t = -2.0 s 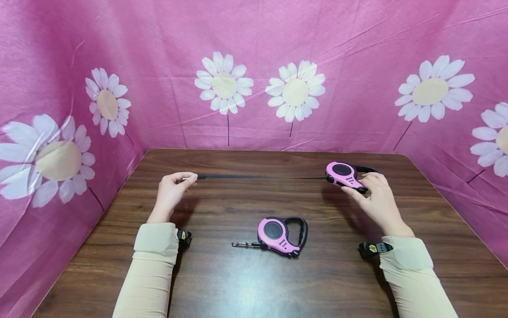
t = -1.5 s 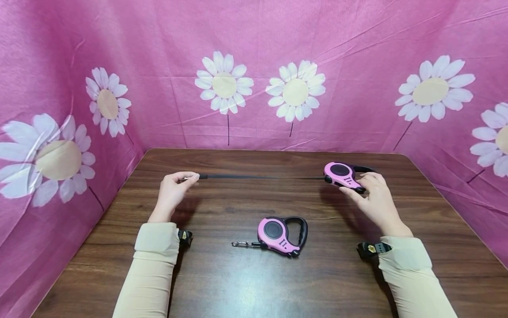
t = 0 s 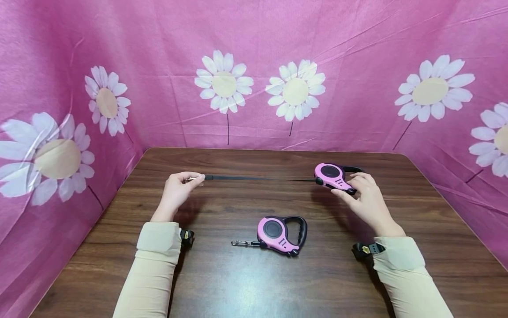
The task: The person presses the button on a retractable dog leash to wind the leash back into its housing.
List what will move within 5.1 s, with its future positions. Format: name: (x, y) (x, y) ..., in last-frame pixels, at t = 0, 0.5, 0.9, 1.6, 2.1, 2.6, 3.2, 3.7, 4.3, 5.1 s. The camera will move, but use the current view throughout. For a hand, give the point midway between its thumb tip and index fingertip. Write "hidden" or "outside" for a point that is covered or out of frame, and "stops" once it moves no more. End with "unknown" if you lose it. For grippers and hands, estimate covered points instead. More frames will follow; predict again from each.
pink retractable dog leash: (336, 177) (331, 177) (329, 178) (324, 178) (322, 179) (321, 179) (319, 180) (318, 181) (316, 181) (314, 181)
left hand: (206, 177) (210, 178) (213, 179) (216, 181) (219, 181) (221, 181) (226, 183) (228, 184) (231, 185) (237, 186)
right hand: (347, 191) (343, 191) (342, 192) (337, 193) (335, 194) (334, 194) (332, 195) (331, 196) stops

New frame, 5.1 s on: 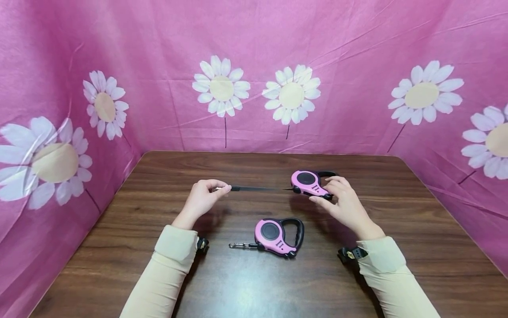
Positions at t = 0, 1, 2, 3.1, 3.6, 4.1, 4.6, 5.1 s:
pink retractable dog leash: (310, 183) (305, 178) (295, 177) (287, 180) (284, 180) (282, 182) (282, 182) (281, 186)
left hand: (234, 188) (237, 185) (249, 183) (255, 188) (255, 187) (256, 187) (255, 189) (251, 195)
right hand: (324, 198) (318, 191) (307, 190) (298, 193) (296, 194) (295, 195) stops

